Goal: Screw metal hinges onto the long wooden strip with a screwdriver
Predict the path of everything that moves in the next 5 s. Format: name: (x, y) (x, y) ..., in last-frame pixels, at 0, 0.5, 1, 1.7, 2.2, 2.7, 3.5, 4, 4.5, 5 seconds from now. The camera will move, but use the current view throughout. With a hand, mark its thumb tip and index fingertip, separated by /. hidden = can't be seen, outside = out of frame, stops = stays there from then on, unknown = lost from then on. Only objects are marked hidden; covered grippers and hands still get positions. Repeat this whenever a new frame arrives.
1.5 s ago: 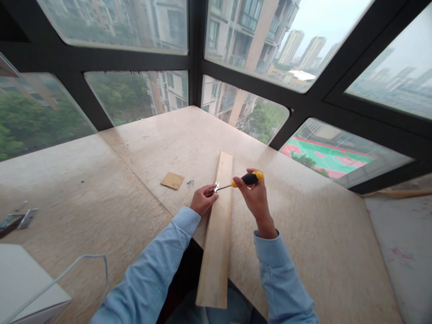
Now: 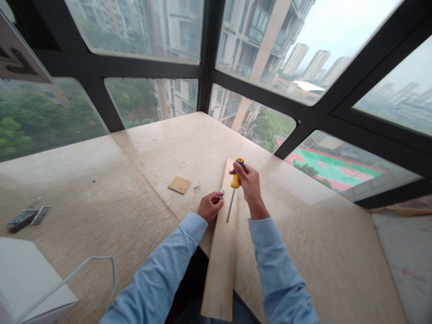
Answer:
yellow and black screwdriver: (235, 184) (201, 183) (192, 185) stops
small metal screw: hidden hidden hidden hidden hidden (222, 196) (221, 197) (221, 196) (220, 196) (216, 185)
left hand: (224, 202)/(224, 195) (223, 202)/(225, 196) (219, 204)/(219, 206) (223, 202)/(224, 195) stops
right hand: (235, 163)/(233, 170) (200, 171)/(206, 172) (188, 173)/(196, 173) (219, 179)/(222, 185) (223, 197)/(225, 199) (227, 195)/(222, 197) (225, 198)/(219, 197) (224, 197)/(219, 196) (223, 197)/(220, 196) (221, 183)/(218, 181)

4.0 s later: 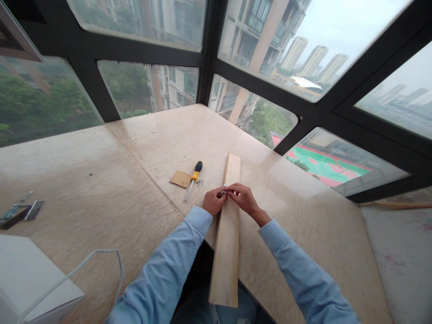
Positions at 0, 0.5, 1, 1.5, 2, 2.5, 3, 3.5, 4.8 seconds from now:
long wooden strip: (229, 222) (229, 222) (229, 222) (229, 222) (228, 223) (227, 222) (211, 209) (208, 204) (207, 198)
small metal hinge: (224, 190) (224, 189) (224, 189) (221, 195) (224, 189) (219, 188) (188, 174) (171, 178) (166, 182)
small metal screw: (225, 191) (225, 191) (220, 180) (201, 179) hidden hidden hidden hidden hidden
left hand: (227, 194)/(230, 188) (226, 194)/(229, 188) (226, 194)/(227, 189) (224, 196)/(224, 198) (226, 194)/(226, 187) (223, 189)/(220, 185) (191, 174)/(193, 172) (172, 177)/(173, 177) (279, 218)/(278, 219)
right hand: (228, 192)/(223, 191) (228, 191)/(224, 190) (226, 177)/(222, 176) (202, 177)/(199, 178) (228, 193)/(235, 184) (219, 215)/(237, 196) (203, 204)/(223, 188) (209, 201)/(221, 187) (340, 315)/(330, 303)

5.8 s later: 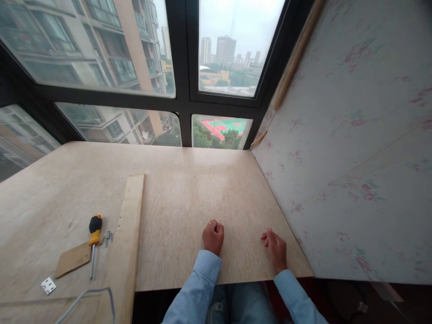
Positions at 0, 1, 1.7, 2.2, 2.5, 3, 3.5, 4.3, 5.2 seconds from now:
long wooden strip: (126, 248) (126, 248) (126, 248) (126, 248) (126, 248) (126, 248) (129, 244) (127, 243) (165, 212)
left hand: (217, 225)/(215, 233) (215, 224)/(218, 231) (215, 229)/(218, 225) (214, 246)/(216, 248) (216, 257)/(218, 260) (173, 245)/(180, 240) (142, 249)/(112, 243) (138, 252)/(102, 250) (175, 236)/(142, 230)
right hand: (268, 230)/(262, 241) (265, 240)/(260, 242) (268, 241)/(266, 237) (271, 248)/(269, 246) (270, 249)/(268, 246) (268, 246)/(266, 240) (267, 245)/(265, 239) (267, 244)/(263, 237) (255, 245)/(253, 239)

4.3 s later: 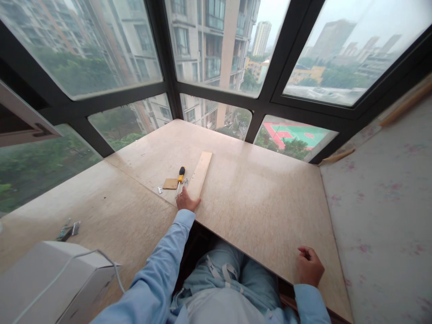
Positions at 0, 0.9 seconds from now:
long wooden strip: (194, 189) (225, 180)
left hand: (199, 198)/(184, 186) (227, 198)/(210, 183)
right hand: (301, 256)/(299, 249) (289, 246)/(288, 241)

